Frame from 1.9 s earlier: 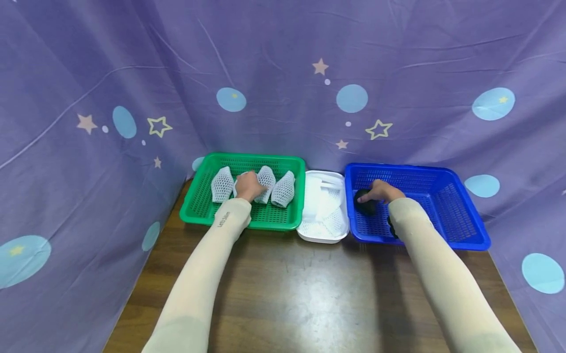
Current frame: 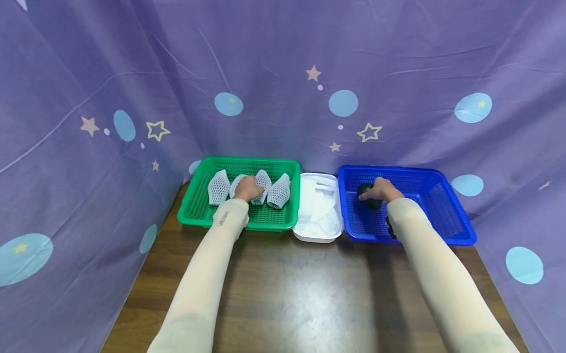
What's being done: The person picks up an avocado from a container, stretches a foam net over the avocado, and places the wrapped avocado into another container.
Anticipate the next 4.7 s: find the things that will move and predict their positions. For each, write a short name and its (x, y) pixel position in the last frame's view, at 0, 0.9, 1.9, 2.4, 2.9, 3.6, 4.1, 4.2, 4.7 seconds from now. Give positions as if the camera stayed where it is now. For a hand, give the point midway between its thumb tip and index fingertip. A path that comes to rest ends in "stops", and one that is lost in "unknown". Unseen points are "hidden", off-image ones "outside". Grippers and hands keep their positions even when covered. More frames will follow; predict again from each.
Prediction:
dark green avocado: (369, 195) (361, 189) (335, 224) (326, 250) (322, 262) (322, 272) stops
left hand: (252, 182) (268, 178) (298, 183) (301, 191) stops
right hand: (361, 195) (351, 187) (325, 223) (315, 249) (311, 262) (314, 270) stops

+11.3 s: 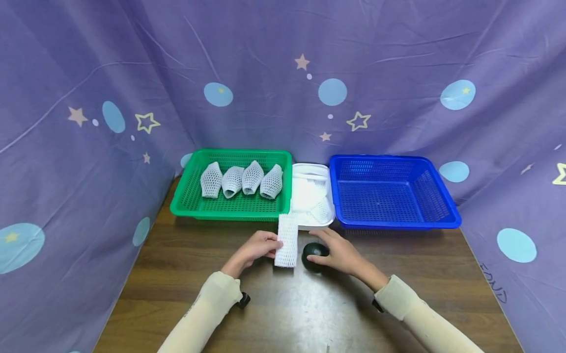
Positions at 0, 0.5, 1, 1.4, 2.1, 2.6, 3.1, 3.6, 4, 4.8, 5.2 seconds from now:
dark green avocado: (316, 257) (315, 241) stops
left hand: (276, 245) (278, 250) (276, 253) (282, 249) (278, 250) (273, 239) (287, 244) (278, 243) (272, 236) (290, 241) (282, 231)
right hand: (302, 246) (288, 257) (280, 260) (282, 254) (288, 244) (297, 238) (294, 236) (300, 234) (302, 234) (298, 236) (298, 236)

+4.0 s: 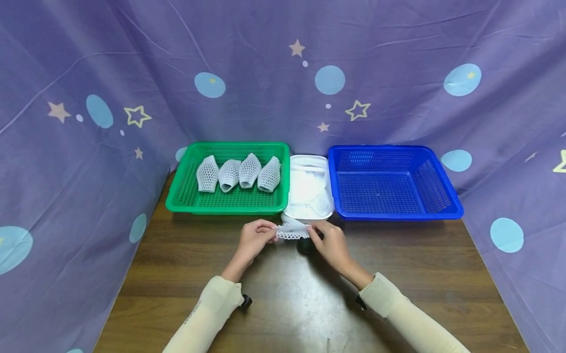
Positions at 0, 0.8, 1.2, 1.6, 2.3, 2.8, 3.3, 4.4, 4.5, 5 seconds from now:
white foam net sleeve: (292, 228) (295, 234) (293, 232) (289, 234) (292, 236) (280, 230) (292, 238) (283, 232) stops
left hand: (270, 231) (289, 235) (281, 225) (277, 226) (282, 233) (271, 225) (286, 239) (275, 240) stops
right hand: (301, 228) (297, 230) (297, 230) (292, 234) (299, 236) (300, 239) (294, 233) stops

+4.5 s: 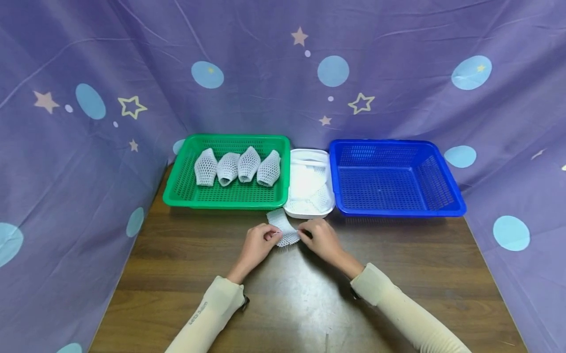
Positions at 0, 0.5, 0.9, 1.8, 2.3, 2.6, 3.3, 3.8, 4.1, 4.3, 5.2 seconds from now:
right hand: (292, 232) (294, 228) (302, 236) (304, 239) (303, 239) (304, 239) (305, 235) (298, 240) stops

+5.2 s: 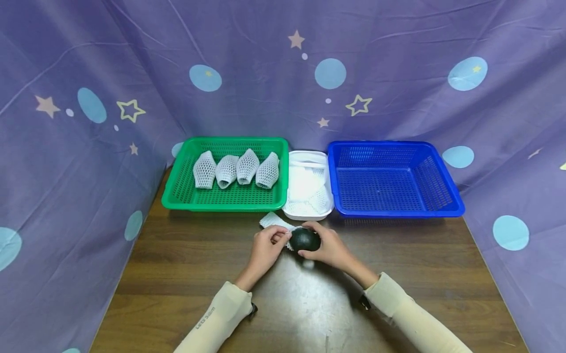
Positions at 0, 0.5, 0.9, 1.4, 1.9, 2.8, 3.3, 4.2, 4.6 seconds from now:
white foam net sleeve: (277, 224) (278, 224) (281, 226) (281, 229) (281, 226) (283, 224) (287, 223) (289, 230) (291, 228)
left hand: (283, 234) (290, 237) (291, 237) (294, 238) (289, 235) (296, 235) (295, 236) (288, 247) (288, 245)

